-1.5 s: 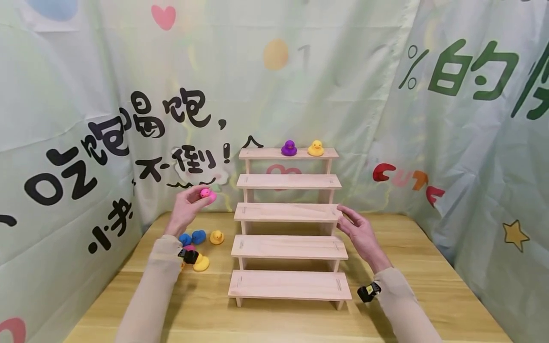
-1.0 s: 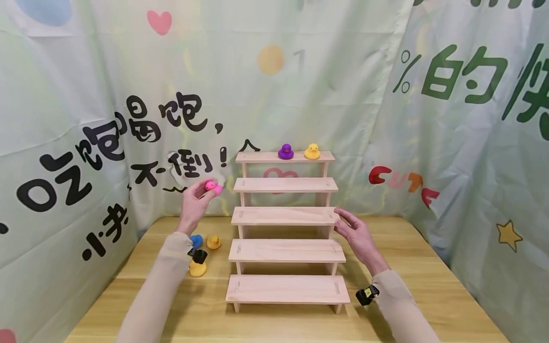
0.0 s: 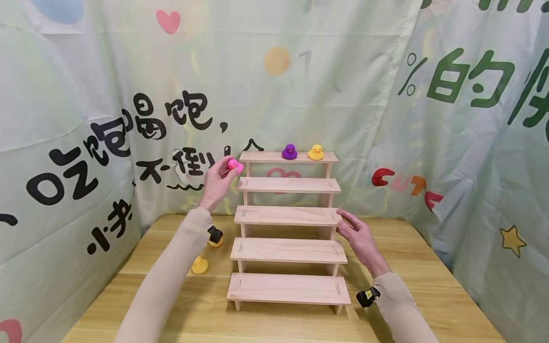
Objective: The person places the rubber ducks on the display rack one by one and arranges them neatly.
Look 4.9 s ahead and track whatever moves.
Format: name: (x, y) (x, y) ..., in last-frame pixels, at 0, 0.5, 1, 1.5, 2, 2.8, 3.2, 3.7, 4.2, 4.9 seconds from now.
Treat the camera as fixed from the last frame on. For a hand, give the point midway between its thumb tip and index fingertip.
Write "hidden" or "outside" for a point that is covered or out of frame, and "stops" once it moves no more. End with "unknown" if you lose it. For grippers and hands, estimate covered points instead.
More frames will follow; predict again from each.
pink rubber duck: (235, 166) (239, 161) (245, 154) (255, 151) (261, 151) stops
left hand: (241, 163) (245, 158) (250, 151) (261, 145) (267, 146) (267, 146) (267, 146) (268, 146) (260, 150) (244, 171)

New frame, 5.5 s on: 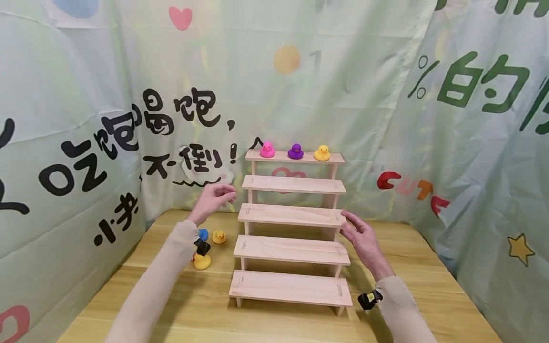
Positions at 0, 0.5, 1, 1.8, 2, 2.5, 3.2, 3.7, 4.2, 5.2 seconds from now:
yellow rubber duck: (219, 236) (219, 236) (219, 236) (219, 239) (218, 240) (218, 242) (219, 233) (219, 218) (216, 206) (228, 192)
left hand: (240, 193) (233, 212) (227, 228) (224, 237) (224, 239) (224, 242) (226, 232) (225, 216) (224, 200) (231, 186)

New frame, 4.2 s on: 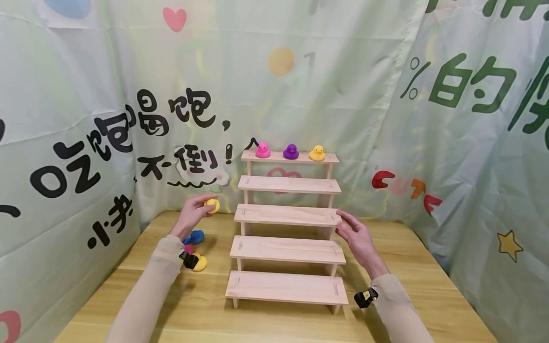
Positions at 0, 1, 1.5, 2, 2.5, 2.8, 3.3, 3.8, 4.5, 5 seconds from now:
yellow rubber duck: (212, 206) (224, 192) (229, 186) (252, 180) (266, 177) (274, 176) (290, 177) (304, 178) (316, 179) (317, 181)
left hand: (219, 201) (227, 187) (236, 182) (259, 176) (273, 174) (282, 172) (297, 172) (313, 174) (326, 175) (327, 176)

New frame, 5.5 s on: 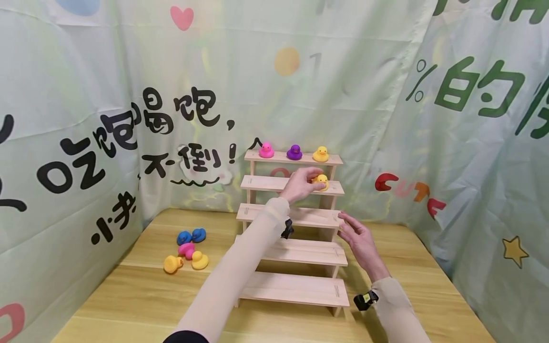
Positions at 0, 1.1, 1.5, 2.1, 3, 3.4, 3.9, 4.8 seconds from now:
left hand: (330, 178) (295, 183) (278, 189) (239, 214) (207, 250) (203, 258) (201, 263) (204, 258)

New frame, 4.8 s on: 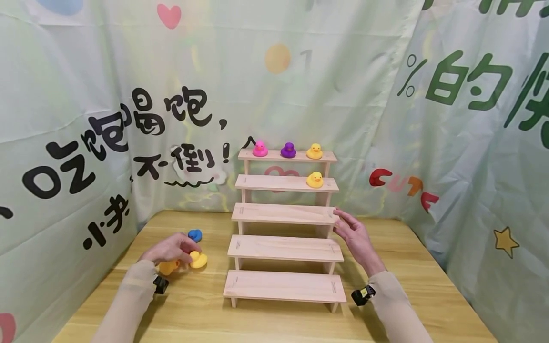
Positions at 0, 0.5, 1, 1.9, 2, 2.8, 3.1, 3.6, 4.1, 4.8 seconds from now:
yellow rubber duck: (198, 259) (202, 243) (200, 221) (211, 201) (213, 198) (235, 186) (240, 183) (247, 180) (257, 178) (276, 178)
left hand: (200, 259) (204, 240) (206, 217) (219, 196) (221, 194) (241, 184) (245, 179) (251, 175) (263, 174) (285, 174)

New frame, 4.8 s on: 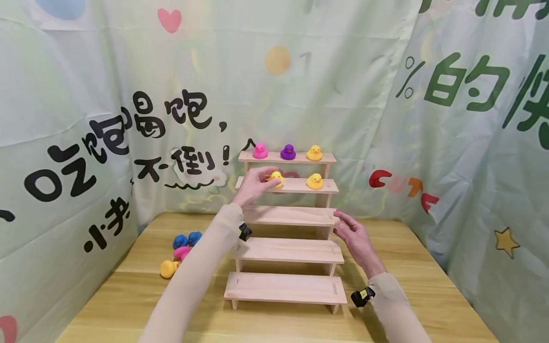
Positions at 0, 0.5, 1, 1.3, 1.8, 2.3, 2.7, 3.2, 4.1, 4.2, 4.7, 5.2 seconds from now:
yellow rubber duck: (276, 180) (286, 181) stops
left hand: (285, 176) (294, 176) (296, 176) (298, 177) (298, 177) (298, 177) (296, 175) (285, 174) (249, 188) (244, 192) (221, 207) (202, 230)

